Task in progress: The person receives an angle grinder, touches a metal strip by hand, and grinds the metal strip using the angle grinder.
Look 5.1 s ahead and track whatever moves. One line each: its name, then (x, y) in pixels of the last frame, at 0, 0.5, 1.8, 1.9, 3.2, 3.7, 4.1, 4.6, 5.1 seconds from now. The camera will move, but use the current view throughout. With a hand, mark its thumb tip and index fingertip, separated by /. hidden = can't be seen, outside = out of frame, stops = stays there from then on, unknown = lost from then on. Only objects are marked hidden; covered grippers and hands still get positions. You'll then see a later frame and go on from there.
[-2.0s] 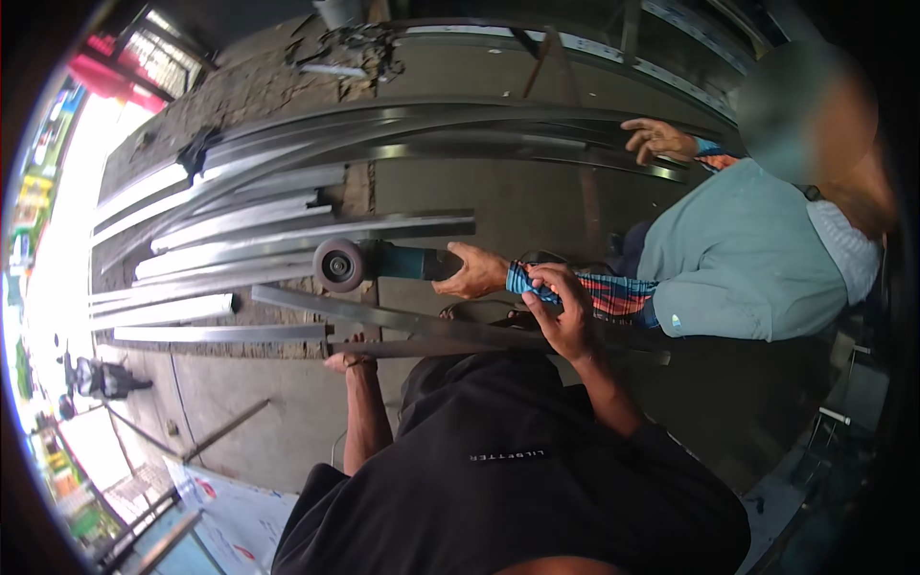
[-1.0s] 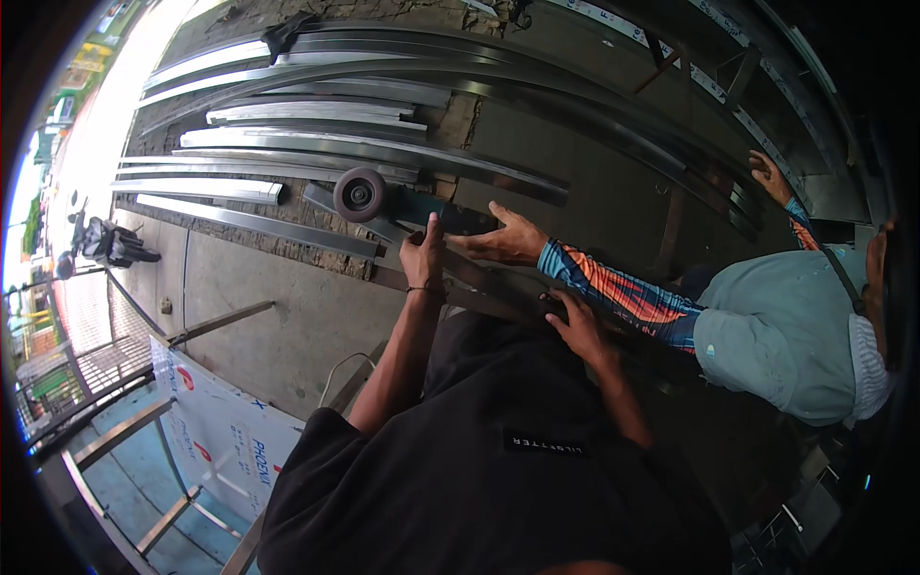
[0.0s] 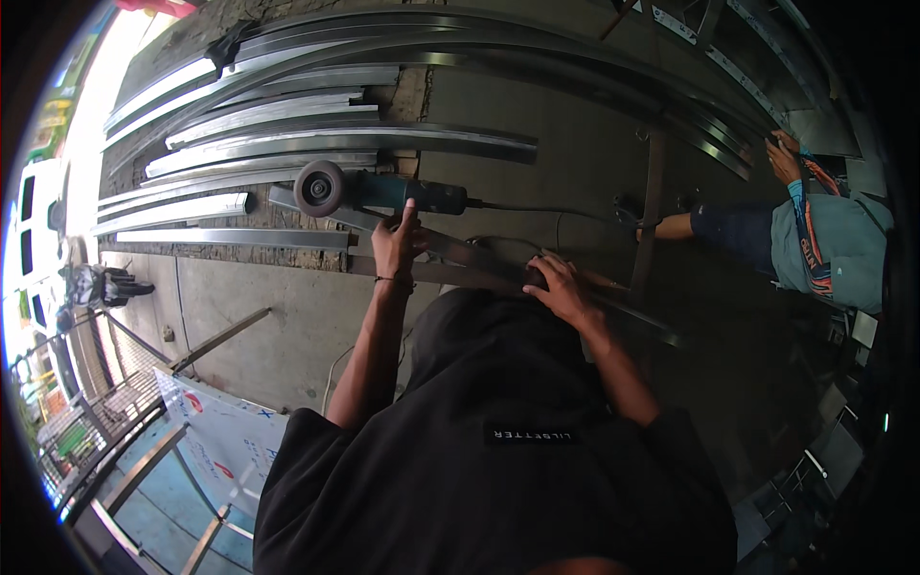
teal angle grinder: (379, 191) (381, 194) (502, 333) (521, 346) (655, 481) (666, 488) (646, 491) (645, 498) (642, 500)
long steel strip with X mark: (460, 254) (448, 253) (525, 278) (527, 278) (533, 263) stops
left hand: (409, 200)/(412, 219) (383, 220)/(395, 224) (308, 385)/(279, 259) (339, 413)/(290, 281) (449, 511)/(421, 425) (458, 507)/(440, 429) (451, 510)/(429, 430) stops
right hand: (526, 289)/(533, 265) (419, 217)/(428, 178) (550, 298)/(558, 279) (547, 298)/(554, 279) (549, 275)/(551, 272) (532, 277)/(539, 258) (536, 273)/(537, 271) (534, 271)/(535, 270) (528, 251)/(531, 246)

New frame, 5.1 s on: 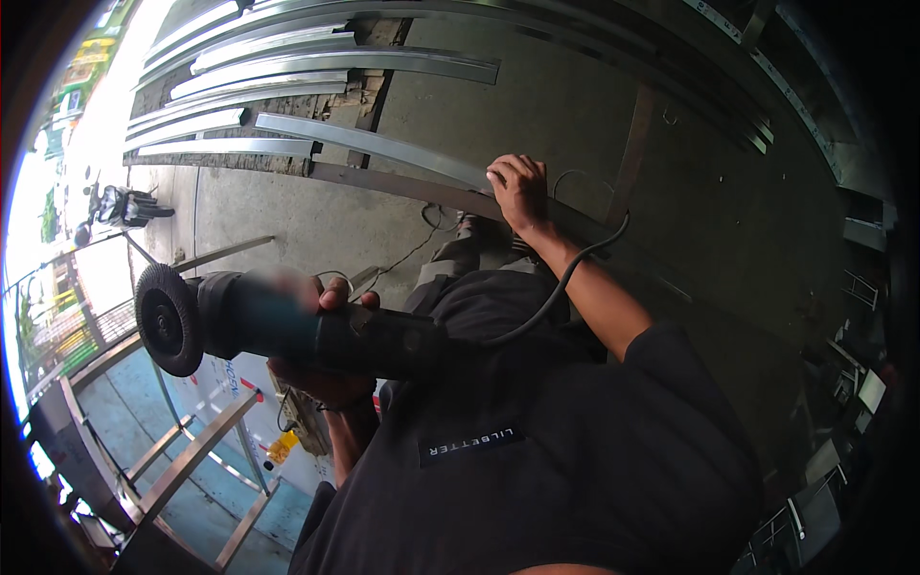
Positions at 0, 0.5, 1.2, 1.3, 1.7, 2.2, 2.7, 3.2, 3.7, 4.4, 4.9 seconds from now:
teal angle grinder: (285, 328) (285, 326) (286, 325) (285, 326) (280, 328) (283, 324) (242, 289) (163, 316) (351, 274) (472, 268) (218, 257)
left hand: (266, 371)/(278, 288) (265, 367)/(279, 287) (267, 367)/(277, 289) (268, 370)/(277, 291) (262, 368)/(271, 290) (260, 367)/(268, 290) (199, 335)/(223, 259) (122, 372)/(124, 263) (289, 316)/(361, 216) (442, 307)/(504, 233) (219, 265)/(232, 224)
right hand: (489, 175)/(490, 170) (488, 172)/(493, 171) (478, 169)/(483, 171) (476, 168)/(482, 170) (470, 166)/(475, 165) (470, 162)/(475, 162) (502, 256)/(509, 200) (658, 205)/(642, 198) (706, 258)/(700, 268) (670, 334)/(670, 345) (596, 282)/(604, 288)

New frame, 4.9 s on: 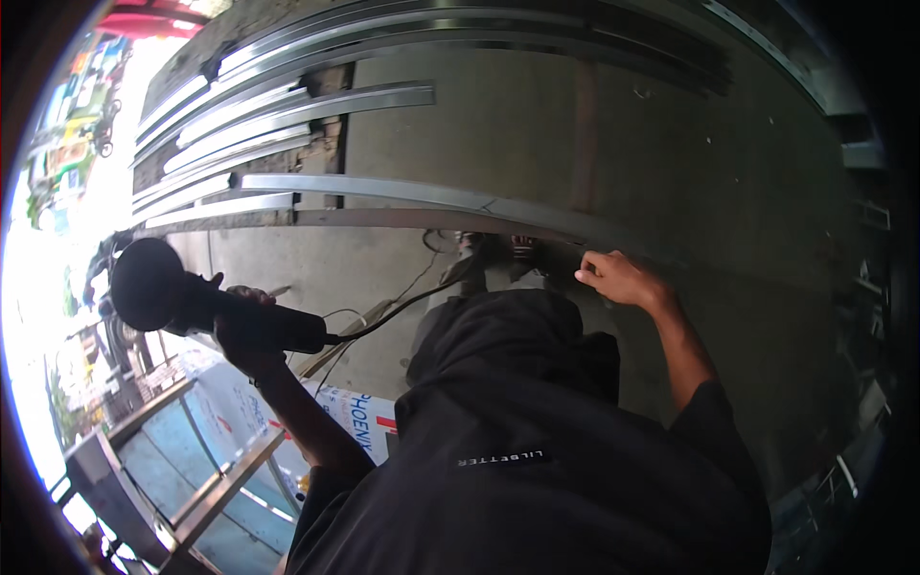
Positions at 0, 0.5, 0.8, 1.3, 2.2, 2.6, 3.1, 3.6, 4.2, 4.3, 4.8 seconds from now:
teal angle grinder: (216, 308) (296, 321) (361, 326) (397, 333) (400, 337) (397, 339) (398, 338) (394, 338) (394, 339) (396, 340) (405, 346)
long steel strip with X mark: (467, 200) (467, 200) (458, 198) (461, 197) (463, 193) (461, 192) (461, 193) (457, 181) stops
left hand: (217, 314)/(224, 279) (318, 326)/(301, 320) (376, 331)/(367, 321) (391, 339)/(410, 326) (400, 344)/(409, 326) (397, 346)/(409, 332) (396, 348)/(408, 333) (393, 349)/(404, 335) (392, 352)/(402, 339) (395, 352)/(405, 340) (403, 351)/(414, 349)
right hand: (577, 271)/(590, 276) (512, 212)/(517, 190) (507, 220)/(511, 194) (485, 196)/(483, 182) (474, 185)/(481, 186) (469, 183)/(476, 184) (470, 185)/(475, 183) (472, 168)/(476, 165) (520, 204)/(528, 175) stops

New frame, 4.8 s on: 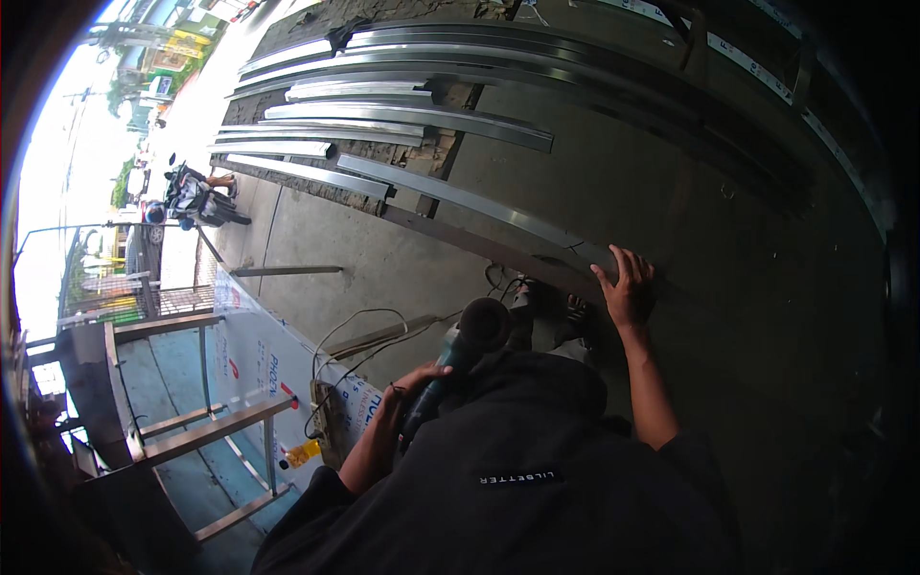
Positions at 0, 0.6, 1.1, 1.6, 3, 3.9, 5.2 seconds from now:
teal angle grinder: (447, 365) (442, 364) (437, 363) (427, 368) (417, 371) stops
long steel strip with X mark: (551, 233) (546, 230) (526, 235) stops
left hand: (445, 370)/(452, 371) (441, 368)/(446, 372) (426, 373)/(438, 373) (425, 377)/(430, 373) (415, 378)/(424, 379) stops
right hand: (594, 265)/(613, 245) (591, 263)/(610, 244) (547, 207)/(565, 179) (534, 177)/(543, 136) (540, 158)/(550, 149) (540, 162)/(550, 151) (549, 134)/(552, 143)

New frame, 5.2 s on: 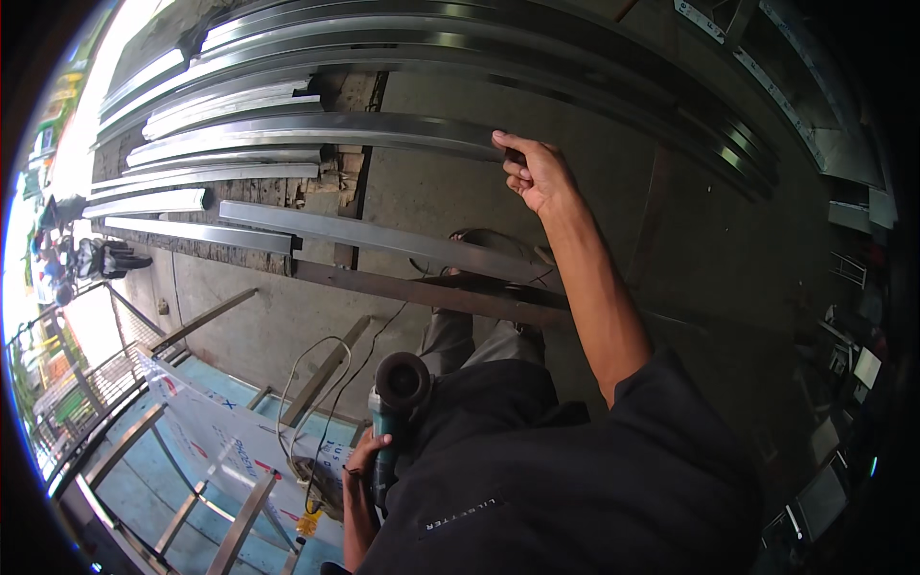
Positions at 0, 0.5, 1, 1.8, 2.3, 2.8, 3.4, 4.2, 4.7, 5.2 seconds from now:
medium steel rectangular tube: (309, 129) (309, 128) (306, 128) (286, 132) stops
short steel rectangular tube: (197, 175) (197, 175) (197, 175) (197, 175) (205, 176) (189, 191) (184, 184) (183, 183) stops
right hand: (495, 135)/(498, 145) (494, 133)/(498, 144) (504, 142)/(513, 151) (414, 160)/(421, 158) (320, 165)/(327, 160) (305, 182)/(309, 184) (314, 186)/(317, 187) (320, 182)/(321, 182) (356, 211)/(357, 222) (340, 179)/(346, 158)

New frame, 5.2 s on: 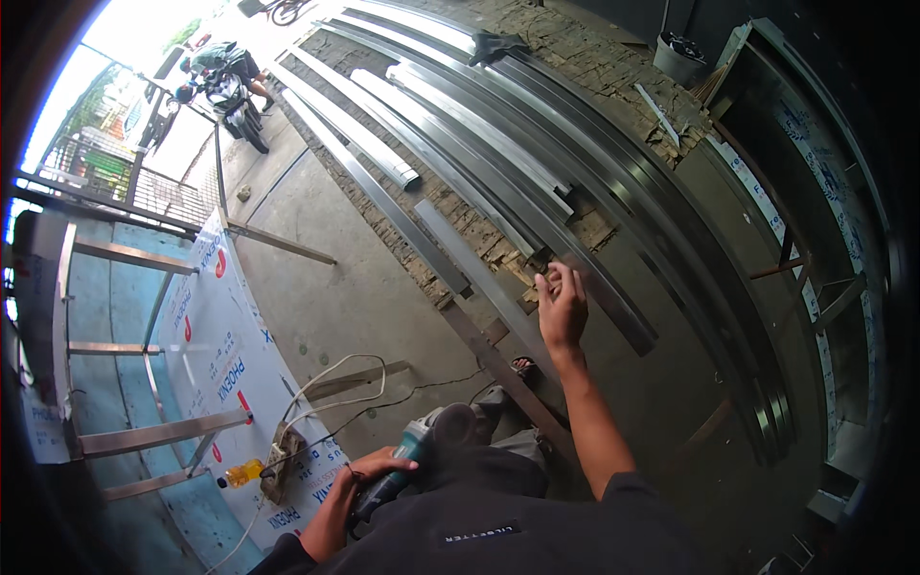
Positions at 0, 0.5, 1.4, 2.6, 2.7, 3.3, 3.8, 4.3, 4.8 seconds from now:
teal angle grinder: (410, 456) (409, 461) (421, 462) (441, 478) (428, 485) (531, 495) (531, 500) (532, 494) (532, 489)
left hand: (414, 466)/(415, 464) (420, 469)/(420, 462) (429, 474)/(427, 466) (425, 487)/(449, 479) (408, 500)/(449, 488) (509, 512)/(508, 465) (493, 533)/(513, 483) (503, 521)/(500, 485) (502, 519)/(495, 488)
right hand: (537, 278)/(551, 267) (530, 254)/(541, 247) outside/(753, 543) unknown

